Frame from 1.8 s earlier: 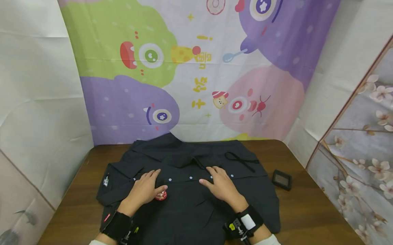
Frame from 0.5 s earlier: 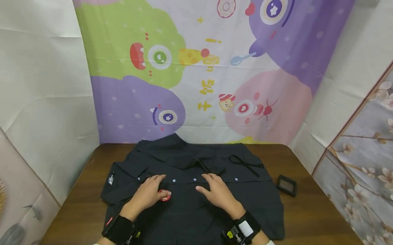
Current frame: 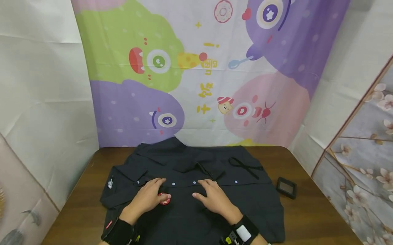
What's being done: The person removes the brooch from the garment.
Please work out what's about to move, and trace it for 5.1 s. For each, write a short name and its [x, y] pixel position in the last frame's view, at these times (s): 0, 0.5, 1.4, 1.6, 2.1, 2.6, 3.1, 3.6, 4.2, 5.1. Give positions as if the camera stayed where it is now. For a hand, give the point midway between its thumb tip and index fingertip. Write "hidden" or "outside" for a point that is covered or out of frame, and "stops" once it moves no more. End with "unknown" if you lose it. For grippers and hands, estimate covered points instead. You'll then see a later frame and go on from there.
left hand: [168, 184] [167, 186] [166, 188] [166, 189] [165, 190] [165, 190] [164, 191] stops
right hand: [194, 184] [190, 187] [186, 188] [184, 188] [182, 188] [182, 191] [177, 192] [174, 193] [170, 195] [166, 198]

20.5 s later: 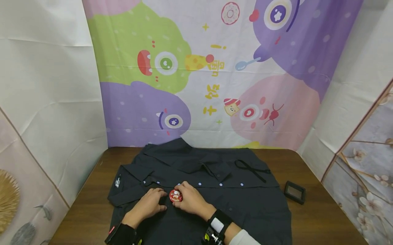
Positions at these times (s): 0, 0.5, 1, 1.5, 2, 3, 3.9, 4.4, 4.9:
left hand: [166, 198] [167, 198] [167, 198] [168, 196] [168, 193] [171, 188] [173, 188] [175, 189] [176, 190]

